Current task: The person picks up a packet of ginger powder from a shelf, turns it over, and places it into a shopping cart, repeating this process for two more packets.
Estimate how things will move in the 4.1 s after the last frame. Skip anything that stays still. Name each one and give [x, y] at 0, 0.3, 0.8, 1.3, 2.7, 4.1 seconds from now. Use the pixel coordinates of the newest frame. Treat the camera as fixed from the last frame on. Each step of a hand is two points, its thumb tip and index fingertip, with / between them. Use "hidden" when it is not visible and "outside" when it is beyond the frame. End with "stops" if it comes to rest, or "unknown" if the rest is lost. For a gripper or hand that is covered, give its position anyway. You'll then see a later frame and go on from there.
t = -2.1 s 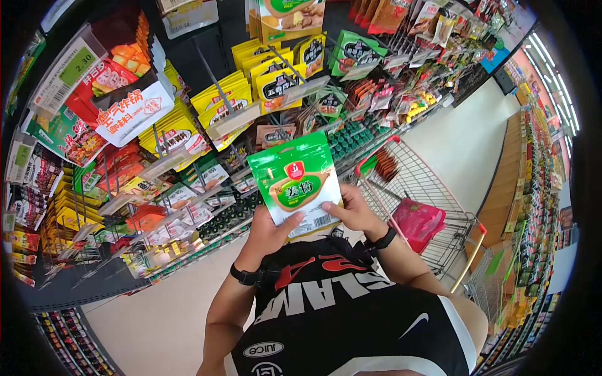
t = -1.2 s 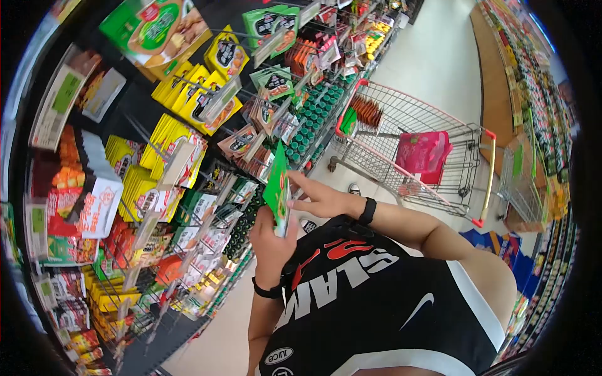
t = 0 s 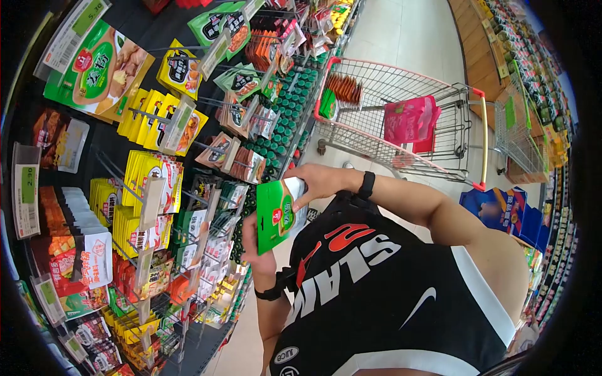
green ginger powder packet: [281, 212] [286, 194] [323, 147] [357, 109] [330, 113] [334, 111]
left hand: [239, 251]/[258, 210] [286, 215]/[274, 199] [336, 149]/[327, 148] [367, 101]/[365, 97] [337, 108]/[334, 107] [336, 105]/[332, 105]
right hand: [295, 212]/[283, 186] [307, 192]/[297, 168] [342, 141]/[336, 123] [373, 107]/[374, 99] [341, 106]/[340, 110] [341, 100]/[342, 109]

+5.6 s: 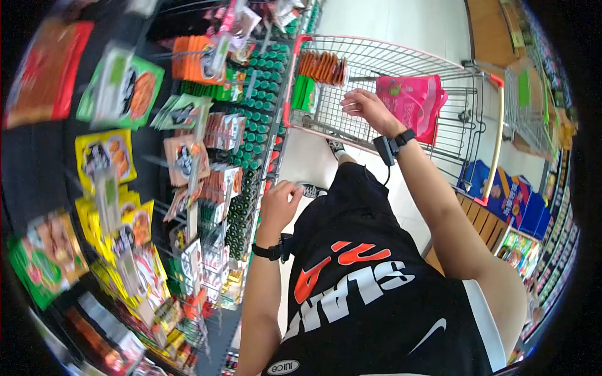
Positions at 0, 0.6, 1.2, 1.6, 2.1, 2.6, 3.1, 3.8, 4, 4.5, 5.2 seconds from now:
green ginger powder packet: [50, 258] [50, 258] [50, 258] [61, 301] [112, 303] [192, 302] [210, 326] [213, 318] [219, 317] [224, 317] [229, 314]
left hand: [302, 188]/[294, 194] [254, 265]/[256, 268] [246, 295]/[247, 298] [250, 293]/[253, 294] [254, 293]/[256, 295] [228, 303]/[216, 294] [243, 309]/[213, 294] [225, 312]/[215, 300] [228, 310]/[221, 300] [231, 310]/[224, 298] [236, 307]/[230, 295]
right hand: [352, 94]/[345, 97] [151, 298]/[139, 279] [60, 268]/[75, 239] [80, 301]/[86, 301] [160, 313]/[130, 269] [238, 305]/[229, 297] [254, 333]/[212, 317] [239, 303]/[241, 299] [239, 302]/[242, 300] [243, 303]/[245, 299] [249, 299]/[248, 296]

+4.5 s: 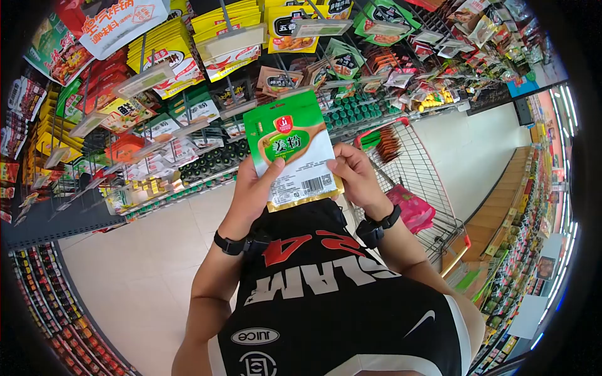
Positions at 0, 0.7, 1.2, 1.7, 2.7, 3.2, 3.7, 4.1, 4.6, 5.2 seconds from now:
green ginger powder packet: [293, 151] [292, 157] [305, 152] [322, 142] [424, 150] [412, 169] [389, 155] [376, 154] [371, 153] [377, 149]
left hand: [280, 161]/[283, 148] [282, 166]/[284, 153] [291, 166]/[291, 151] [312, 178]/[326, 135] [419, 161]/[418, 152] [415, 142]/[409, 147] [391, 155]/[389, 153] [378, 152]/[374, 146] [374, 152]/[369, 145] [380, 149]/[374, 147]
right hand: [330, 161]/[324, 163] [330, 166]/[323, 166] [335, 175]/[324, 174] [325, 164]/[322, 155] [419, 161]/[421, 159] [413, 172]/[413, 161] [400, 182]/[401, 181] [386, 188]/[385, 188] [377, 159]/[369, 159] [381, 150]/[376, 151]

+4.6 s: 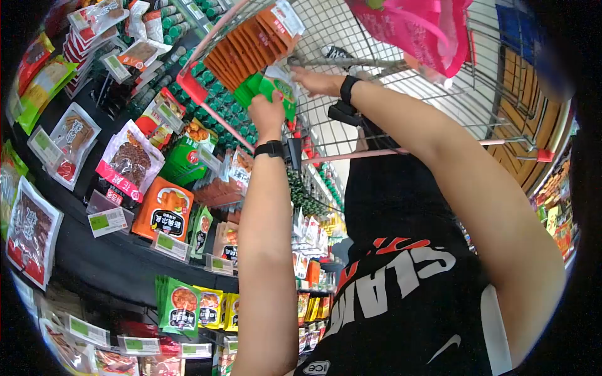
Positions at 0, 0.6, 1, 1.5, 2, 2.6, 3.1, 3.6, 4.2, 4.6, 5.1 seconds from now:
green ginger powder packet: [279, 92] [270, 88] [267, 85] [269, 86] [266, 86] [270, 92] [270, 92] [270, 88] [275, 83] stops
left hand: [277, 91]/[267, 102] [267, 87]/[267, 100] [270, 91]/[265, 94] [269, 98]/[266, 102] [269, 104]/[252, 102] [289, 149]/[278, 137] [338, 242]/[332, 235] [322, 228]/[318, 224] [305, 214]/[302, 209] [317, 214]/[314, 209] [317, 211]/[314, 206]
right hand: [289, 77]/[289, 72] [269, 78]/[269, 67] [264, 74]/[269, 65] [267, 75]/[274, 64] [272, 74]/[277, 65] [297, 63]/[299, 65] [306, 124]/[304, 129] [274, 73]/[270, 79] [281, 75]/[283, 88] [281, 71]/[285, 60] [273, 64]/[280, 68]

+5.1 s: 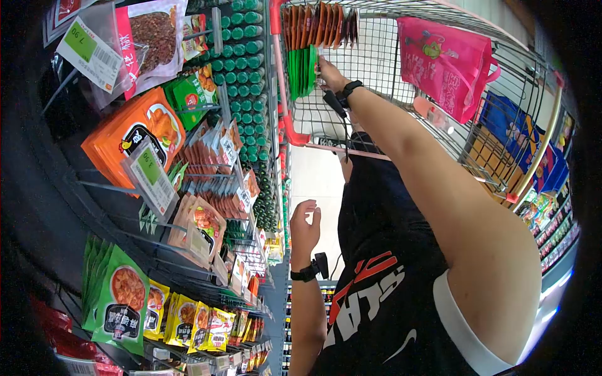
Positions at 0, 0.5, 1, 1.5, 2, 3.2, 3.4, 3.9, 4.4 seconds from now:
green ginger powder packet: outside outside outside outside outside outside outside [323, 348] [368, 357]
left hand: [318, 209]/[314, 203] [319, 209]/[316, 203] [318, 213]/[314, 206] [305, 252]/[300, 252] [304, 271]/[302, 268] [309, 272]/[307, 267] [313, 282]/[310, 278] [332, 334]/[326, 338] [371, 335]/[364, 331]
right hand: [320, 54]/[316, 63] [322, 49]/[316, 55] [348, 59]/[349, 68] outside outside outside outside [327, 326]/[327, 317] [405, 325]/[385, 315]

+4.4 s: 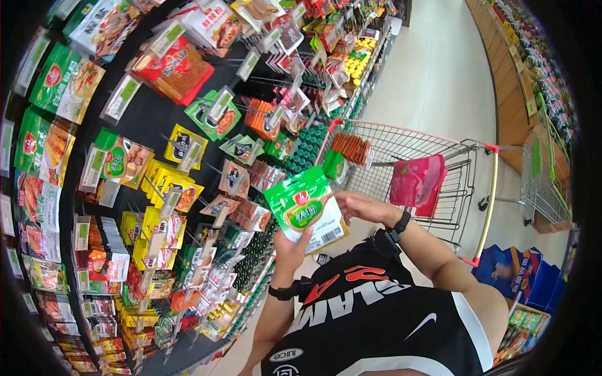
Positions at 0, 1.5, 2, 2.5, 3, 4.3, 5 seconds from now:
green ginger powder packet: [307, 211] [369, 177] [348, 163] [343, 165] [343, 165] [347, 160] [340, 167]
left hand: [312, 228]/[308, 219] [360, 193]/[357, 186] [349, 172]/[344, 171] [345, 168]/[339, 168] [343, 168]/[338, 169] [344, 163]/[341, 157] [340, 178]/[343, 175]
right hand: [341, 207]/[328, 205] [379, 180]/[380, 179] [382, 212]/[389, 213] stops

